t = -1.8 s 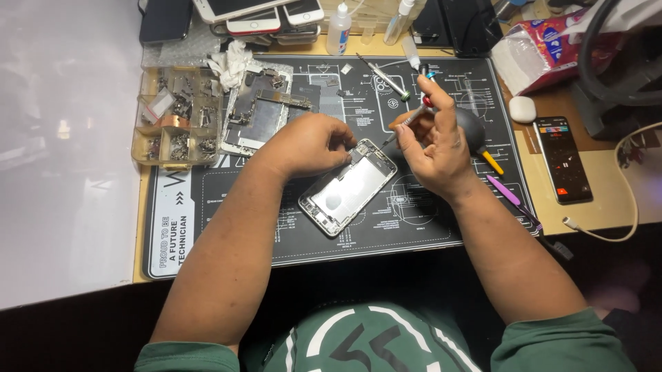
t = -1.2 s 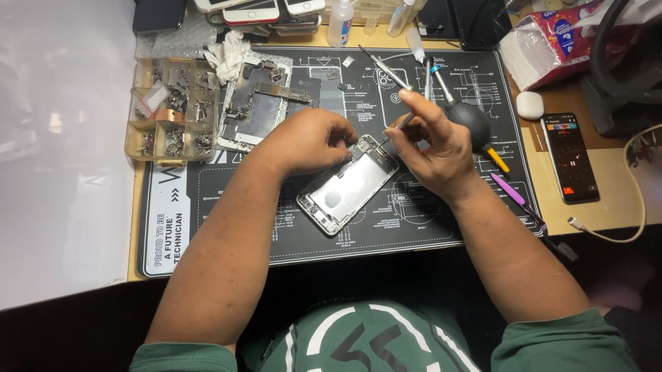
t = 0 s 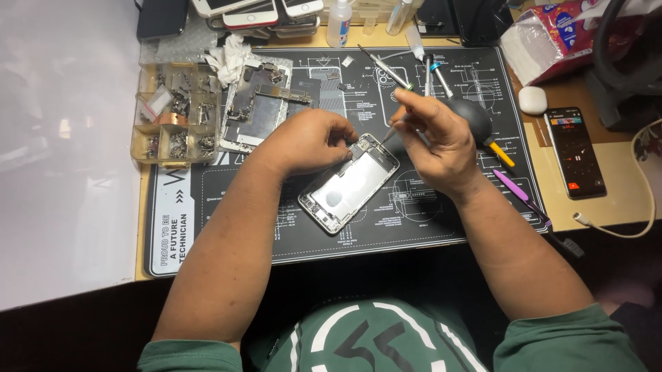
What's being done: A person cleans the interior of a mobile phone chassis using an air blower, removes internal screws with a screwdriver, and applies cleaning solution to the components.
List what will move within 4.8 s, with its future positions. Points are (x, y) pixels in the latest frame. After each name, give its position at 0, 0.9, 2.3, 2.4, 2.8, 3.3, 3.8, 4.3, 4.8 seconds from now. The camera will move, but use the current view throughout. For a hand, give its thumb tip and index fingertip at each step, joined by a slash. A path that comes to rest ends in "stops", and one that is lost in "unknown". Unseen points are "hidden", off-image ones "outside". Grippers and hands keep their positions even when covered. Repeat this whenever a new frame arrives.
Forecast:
red-capped precision screwdriver: (394, 128) (411, 117) (424, 112) (427, 114) (417, 119) (402, 125) (406, 125) (406, 124) (422, 110)
left hand: (345, 154)/(353, 144) (345, 152)/(353, 142) (352, 147)/(361, 136) (352, 147)/(360, 136) (347, 147)/(357, 135) (347, 147)/(358, 136) (347, 146)/(357, 135) (347, 146)/(357, 135) (353, 143)/(361, 134)
right hand: (400, 126)/(397, 93) (400, 131)/(425, 76) (411, 125)/(437, 72) (414, 129)/(437, 77) (405, 133)/(427, 78) (400, 132)/(398, 89) (407, 131)/(405, 90) (402, 138)/(411, 87) (407, 126)/(438, 74)

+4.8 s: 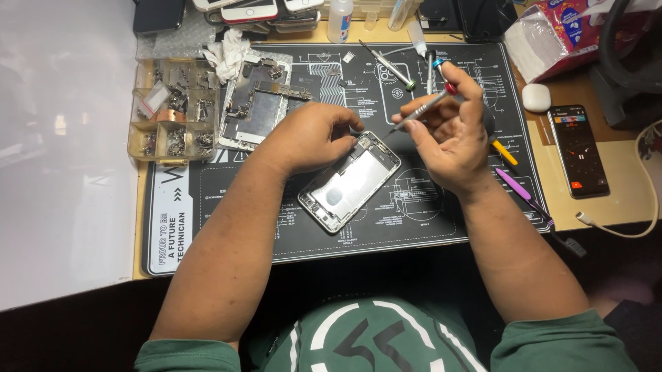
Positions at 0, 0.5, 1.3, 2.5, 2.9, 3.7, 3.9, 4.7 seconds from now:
open silver phone chassis: (350, 182) (349, 182) (349, 182) (356, 188) (384, 193) stops
red-capped precision screwdriver: (424, 107) (400, 103) (397, 105) (427, 105) (448, 101) (454, 103) (458, 100) (448, 118)
left hand: (353, 140)/(362, 132) (352, 143)/(361, 133) (350, 143)/(360, 137) (349, 153)/(353, 143) (374, 164)/(367, 137) (353, 139)/(363, 132) (355, 143)/(364, 134) (368, 178)/(388, 106)
right hand: (409, 124)/(442, 71) (388, 119)/(415, 63) (387, 119)/(413, 63) (415, 117)/(453, 60) (434, 113)/(482, 56) (443, 111)/(484, 58) (447, 108)/(488, 57) (447, 123)/(445, 84)

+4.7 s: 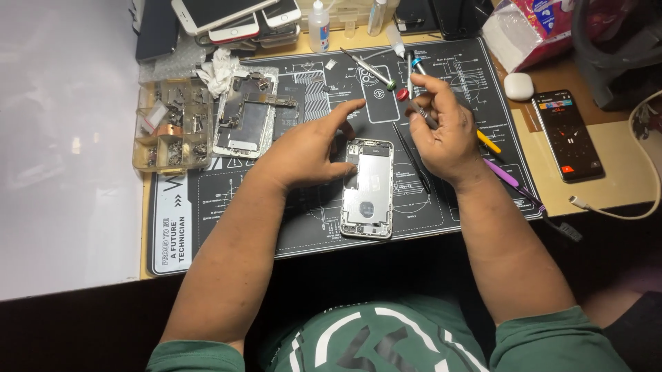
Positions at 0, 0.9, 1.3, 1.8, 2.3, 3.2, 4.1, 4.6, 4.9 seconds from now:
red-capped precision screwdriver: (421, 111) (438, 130) (433, 133) (429, 133) (424, 134) (431, 134) (435, 128) (469, 137) (452, 158)
left hand: (349, 173)/(363, 104) (352, 171)/(356, 138) (354, 170)/(365, 120) (348, 153)/(348, 154) (303, 101)/(303, 105) (289, 137)/(280, 137) (359, 201)/(345, 162) (362, 197)/(349, 171) (360, 197)/(348, 164)
right hand: (421, 116)/(413, 79) (409, 133)/(400, 93) (408, 135)/(397, 93) (405, 134)/(396, 93) (405, 135)/(396, 93) (406, 136)/(397, 96) (408, 126)/(398, 113) (442, 134)/(437, 122) (440, 164)/(437, 147)

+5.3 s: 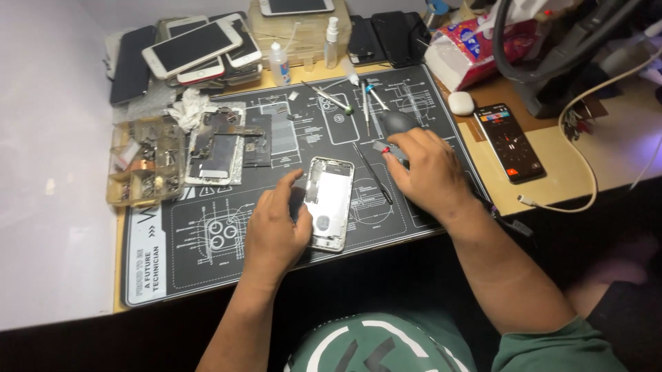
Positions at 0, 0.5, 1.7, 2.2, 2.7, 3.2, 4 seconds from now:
open silver phone chassis: (329, 204) (319, 199) (317, 200) (315, 204) stops
red-capped precision screwdriver: (395, 160) (381, 162) stops
small squeeze bottle with blue label: (279, 65) (279, 65) (363, 147) (355, 188) (355, 195) (348, 187) (344, 184)
left hand: (302, 211)/(300, 173) (334, 237)/(288, 183) (314, 233)/(275, 178) stops
right hand: (387, 157)/(387, 142) (321, 72)/(331, 63) (356, 163)/(366, 140) (343, 198)/(352, 174) (344, 203)/(353, 179) (338, 195)/(346, 173) (334, 192)/(342, 169)

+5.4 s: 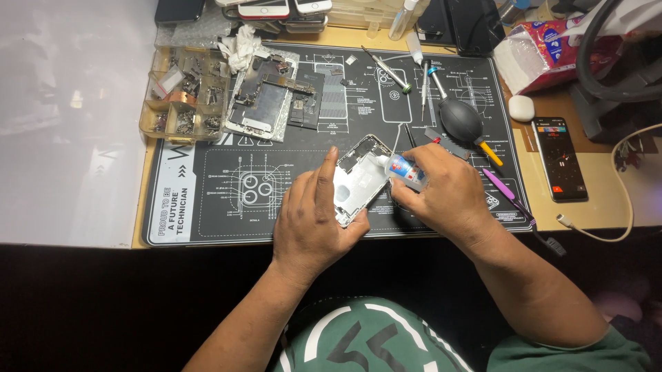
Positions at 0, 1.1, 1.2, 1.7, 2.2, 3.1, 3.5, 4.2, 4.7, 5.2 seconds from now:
open silver phone chassis: (359, 179) (362, 176) (363, 176) (364, 177) (368, 178) (370, 178) (369, 178) (380, 186) (379, 180) (366, 180)
small squeeze bottle with blue label: (407, 172) (400, 182) (406, 182) (408, 187) (412, 189) (395, 175) (401, 184) (454, 187) (459, 193) (474, 179)
left hand: (361, 209)/(332, 146) (368, 212)/(341, 165) (368, 208)/(341, 173) (340, 169)/(341, 169) (345, 152)/(347, 154) (346, 151)/(358, 142) (349, 152)/(352, 148) (354, 195)/(353, 148) (357, 183)/(361, 153) (347, 176)/(348, 154)
right hand: (391, 175)/(406, 155) (384, 188)/(397, 167) (387, 189)/(402, 168) (392, 194)/(405, 173) (396, 194)/(409, 174) (381, 179)/(398, 166) (386, 188)/(404, 173) (437, 190)/(452, 173) (440, 195)/(456, 180) (458, 187)/(474, 167)

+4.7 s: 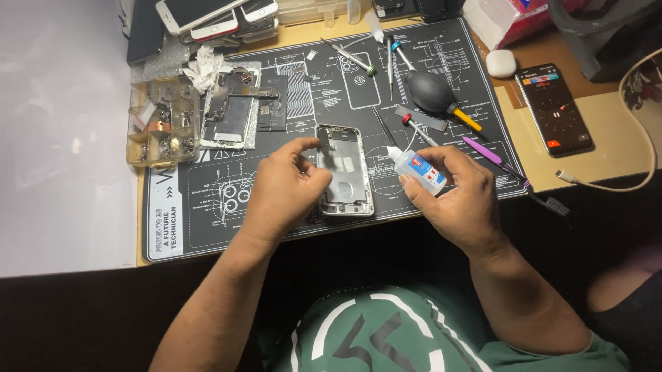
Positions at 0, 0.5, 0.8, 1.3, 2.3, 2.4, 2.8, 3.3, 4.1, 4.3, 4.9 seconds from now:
open silver phone chassis: (344, 170) (330, 172) (326, 176) (320, 182) (309, 177) (307, 177) (316, 177) (287, 158) (297, 161) (296, 158) (311, 137)
small squeeze bottle with blue label: (419, 170) (431, 153) (421, 108) (357, 22) (300, 17) stops
left hand: (321, 178)/(323, 147) (308, 173)/(310, 150) (301, 179)/(307, 157) (289, 186)/(301, 164) (286, 175)/(295, 161) (285, 174)/(294, 160) (291, 179)/(300, 153) (267, 137)/(285, 132) (280, 152)/(285, 141) (282, 147)/(286, 138) (292, 134)/(298, 116)
right hand: (401, 175)/(417, 157) (418, 164)/(433, 140) (406, 121)/(415, 90) (354, 34)/(366, 5) (295, 28)/(311, 20) (296, 34)/(316, 21) (341, 43)/(347, 47) (353, 48)/(357, 58) (357, 47)/(366, 57) stops

